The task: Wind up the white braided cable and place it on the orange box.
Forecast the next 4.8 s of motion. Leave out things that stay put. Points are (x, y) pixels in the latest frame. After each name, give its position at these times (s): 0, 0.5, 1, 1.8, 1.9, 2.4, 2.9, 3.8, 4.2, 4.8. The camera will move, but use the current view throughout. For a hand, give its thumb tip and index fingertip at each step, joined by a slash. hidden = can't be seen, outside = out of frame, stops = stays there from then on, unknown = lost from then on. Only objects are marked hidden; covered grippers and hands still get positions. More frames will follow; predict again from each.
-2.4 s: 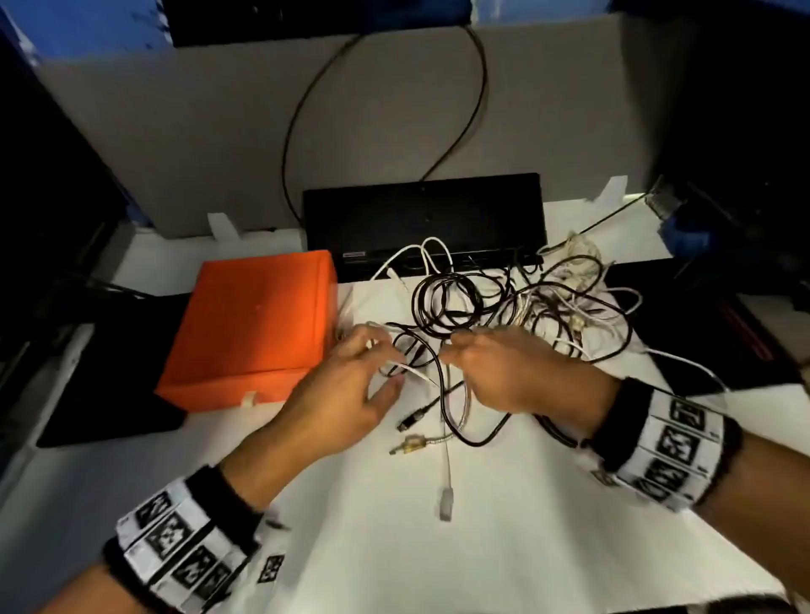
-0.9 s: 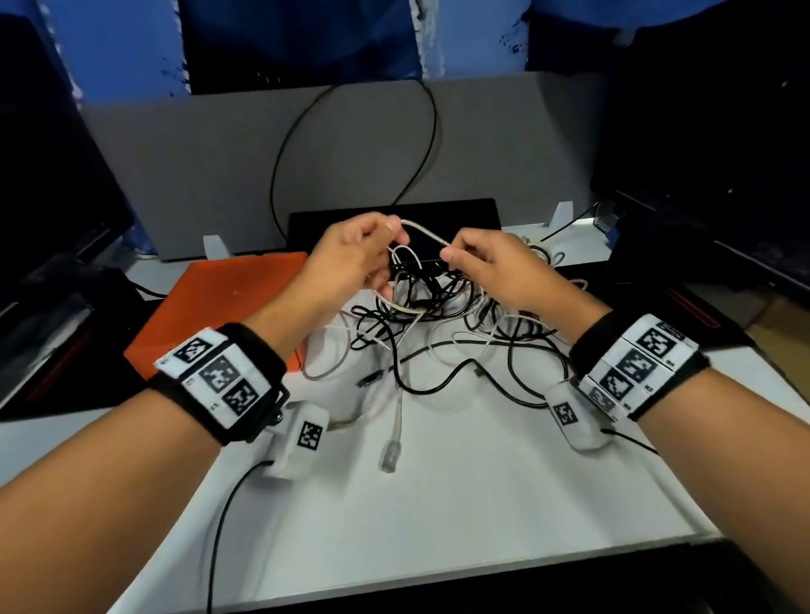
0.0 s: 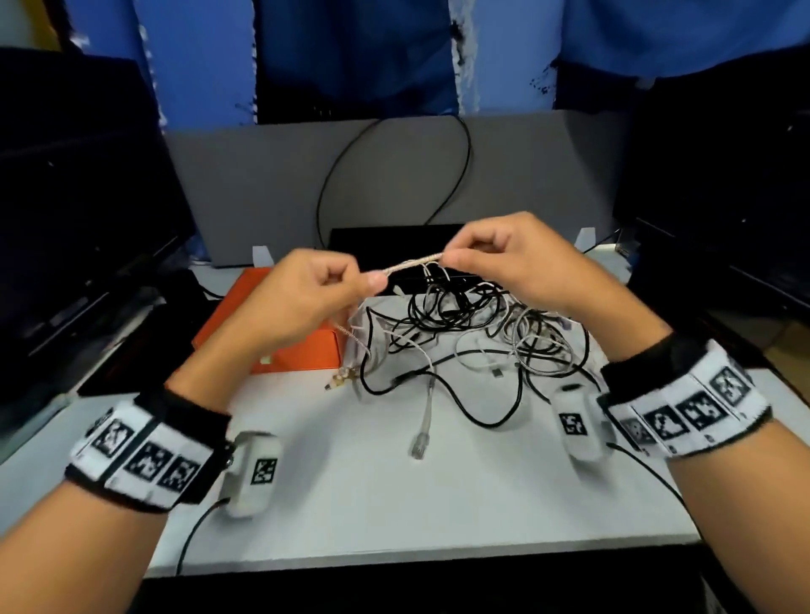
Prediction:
white braided cable: (410, 263) (391, 273) (431, 211) (380, 329) (395, 327) (398, 295) (375, 283) (405, 314) (399, 318) (369, 272)
left hand: (384, 276)/(347, 309) (359, 279)/(365, 293) (324, 238)/(322, 274) (374, 279)/(386, 246) (396, 303)/(429, 294) (391, 288)/(409, 317) (361, 246)/(383, 236) (413, 294)/(447, 314) (398, 294)/(421, 321) (388, 278)/(394, 254)
right hand: (446, 256)/(446, 269) (416, 308)/(405, 222) (547, 177)/(540, 190) (396, 351)/(402, 358) (424, 301)/(425, 308) (444, 259)/(426, 254) (415, 338)/(395, 327) (436, 281)/(406, 261) (441, 262)/(413, 245) (405, 351)/(390, 345)

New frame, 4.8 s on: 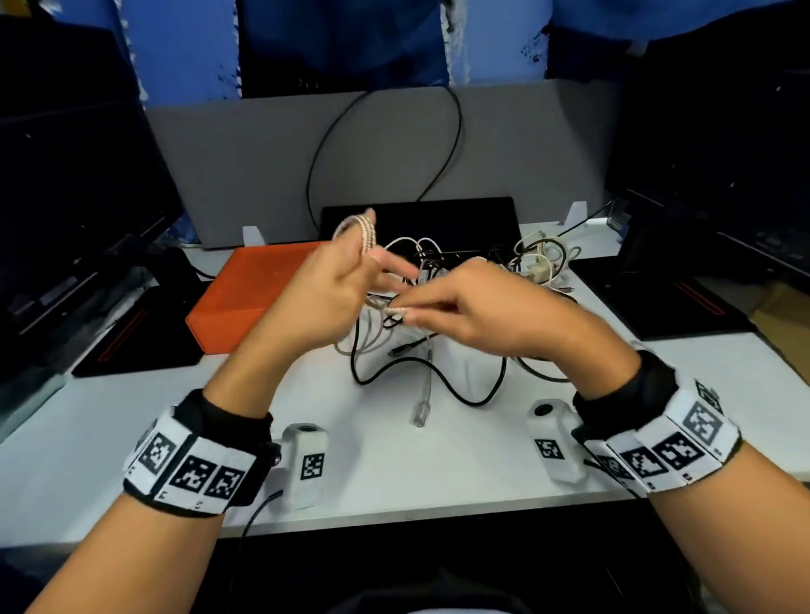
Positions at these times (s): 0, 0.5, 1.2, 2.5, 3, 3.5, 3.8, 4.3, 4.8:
white braided cable: (362, 241) (410, 271) (400, 270) (400, 296) (426, 292) (410, 276) (414, 270) (411, 261) (427, 261)
left hand: (381, 246)/(386, 223) (393, 248)/(398, 277) (387, 226)/(393, 282) (418, 260)/(426, 322) (416, 242)/(409, 285) (416, 238)/(426, 265) (400, 230)/(423, 262) (397, 232)/(410, 258) (412, 241)/(420, 261)
right hand: (400, 317)/(384, 314) (427, 232)/(403, 254) (412, 231)/(416, 266) (419, 279)/(434, 274) (424, 241)/(422, 277) (430, 231)/(409, 269) (433, 232)/(414, 263) (425, 231)/(415, 257) (432, 228)/(438, 260)

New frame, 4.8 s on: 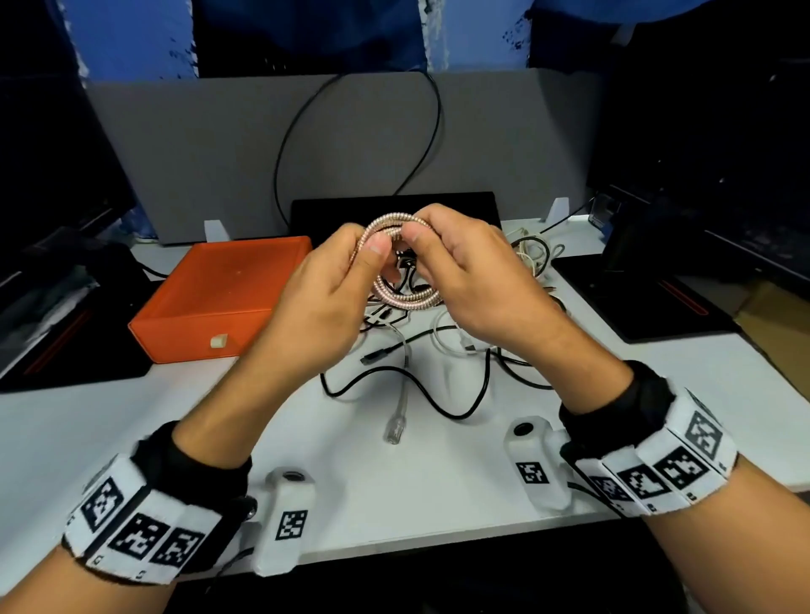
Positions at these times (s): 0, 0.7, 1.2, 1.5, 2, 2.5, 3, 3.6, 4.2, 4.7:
white braided cable: (399, 261) (392, 259) (388, 257) (384, 265) (376, 265) (385, 234) (380, 257) (395, 277) (370, 290) (379, 271)
left hand: (381, 237)/(391, 261) (375, 231)/(380, 257) (333, 233)/(341, 266) (369, 273)/(371, 268) (376, 251)/(362, 242) (369, 256)/(359, 241) (374, 262)/(348, 243) (382, 243)/(401, 224) (368, 233)/(378, 248) (378, 234)/(381, 227)
right hand: (405, 223)/(411, 260) (397, 228)/(412, 280) (412, 219)/(425, 265) (406, 232)/(425, 277) (392, 238)/(401, 282) (398, 225)/(417, 266) (399, 228)/(403, 272) (405, 234)/(406, 275) (440, 260)/(371, 255) (406, 234)/(387, 237)

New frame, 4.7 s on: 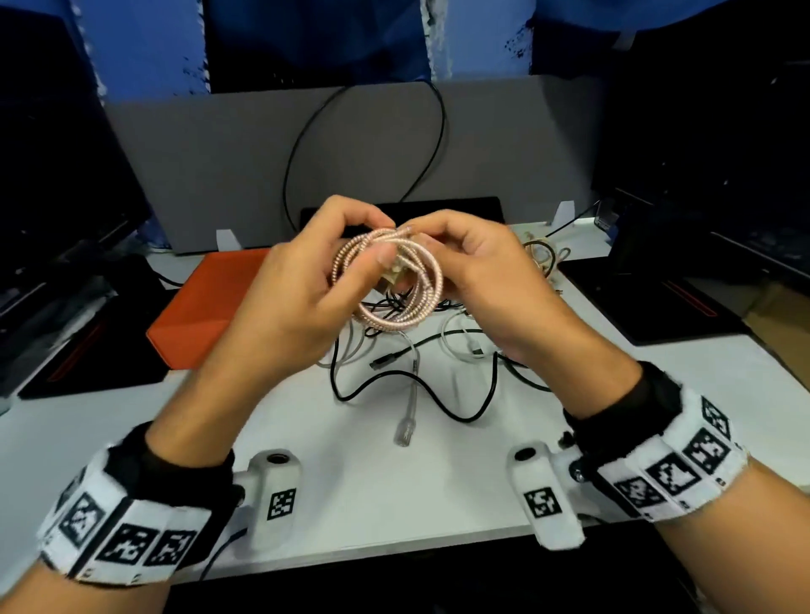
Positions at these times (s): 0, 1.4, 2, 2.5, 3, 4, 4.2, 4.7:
white braided cable: (387, 279) (380, 314) (361, 267) (360, 264) (378, 270) (373, 251) stops
left hand: (386, 243)/(389, 236) (370, 266)/(400, 263) (384, 282)/(371, 225) (356, 263)/(361, 289) (385, 283)/(386, 277) (373, 265)/(368, 273) (369, 255)/(369, 249) (340, 239)/(367, 246)
right hand: (413, 242)/(395, 245) (384, 285)/(398, 274) (412, 260)/(416, 267) (413, 258)/(420, 253) (383, 267)/(417, 268) (402, 259)/(384, 260) (404, 250)/(392, 257) (404, 253)/(403, 262)

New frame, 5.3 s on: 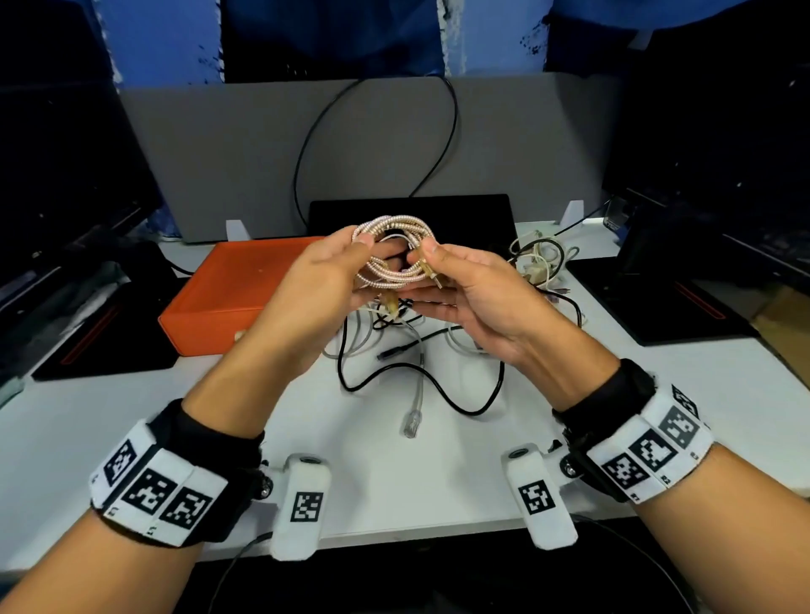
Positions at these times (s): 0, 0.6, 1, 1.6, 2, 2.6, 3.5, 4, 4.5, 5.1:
white braided cable: (392, 252) (367, 268) (376, 270) (382, 274) (416, 244) (410, 263) (410, 292) (400, 282) (400, 278) (406, 291)
left hand: (365, 239)/(400, 234) (338, 215)/(375, 228) (340, 216)/(385, 239) (364, 248)/(367, 246) (394, 283)/(413, 277) (410, 274)/(392, 317) (410, 307)/(409, 306) (390, 278)/(388, 280) (389, 274)/(378, 278) (392, 288)/(380, 287)
right hand: (423, 245)/(403, 262) (391, 273)/(368, 288) (395, 269)/(373, 283) (399, 257)/(379, 288) (424, 243)/(406, 263) (414, 257)/(403, 281) (406, 287)/(405, 303) (395, 299)/(391, 306) (397, 309)/(391, 298) (411, 325)/(396, 317)

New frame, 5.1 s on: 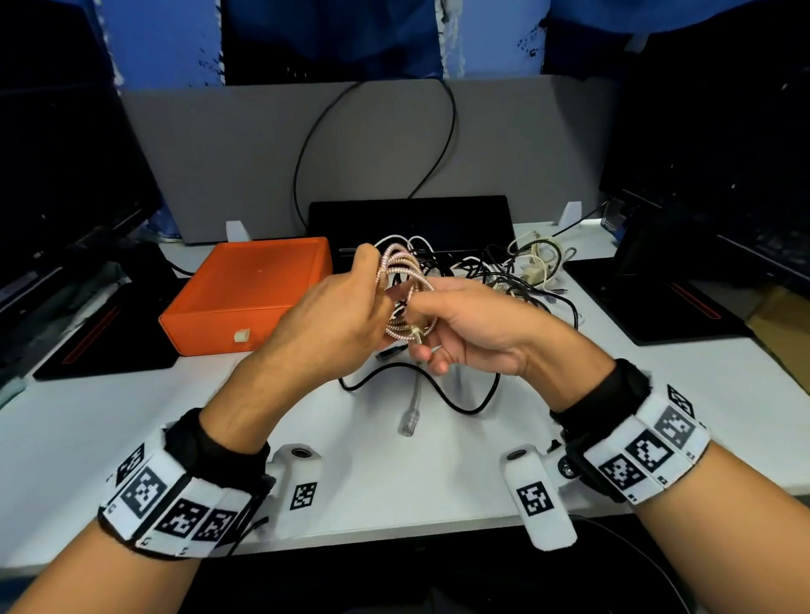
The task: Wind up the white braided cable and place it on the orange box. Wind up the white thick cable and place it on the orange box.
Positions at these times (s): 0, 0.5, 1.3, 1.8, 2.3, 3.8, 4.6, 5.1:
white braided cable: (404, 291) (405, 286) (365, 252) (399, 281) (399, 245) (252, 242) (246, 250) (246, 250)
white thick cable with clear plug: (416, 377) (416, 377) (416, 377) (416, 377) (416, 377) (416, 377) (416, 377) (476, 202)
left hand: (390, 288)/(378, 287) (381, 290)/(375, 285) (346, 242)/(345, 246) (392, 271)/(389, 281) (402, 272)/(389, 194) (241, 242)/(246, 242) (295, 231)/(288, 217) (430, 209)/(431, 218)
right hand: (409, 325)/(394, 317) (398, 320)/(402, 250) (430, 295)/(406, 253) (399, 297)/(394, 298) (434, 254)/(410, 264) (403, 317)/(412, 332) (438, 337)/(457, 353) (474, 268)/(483, 272)

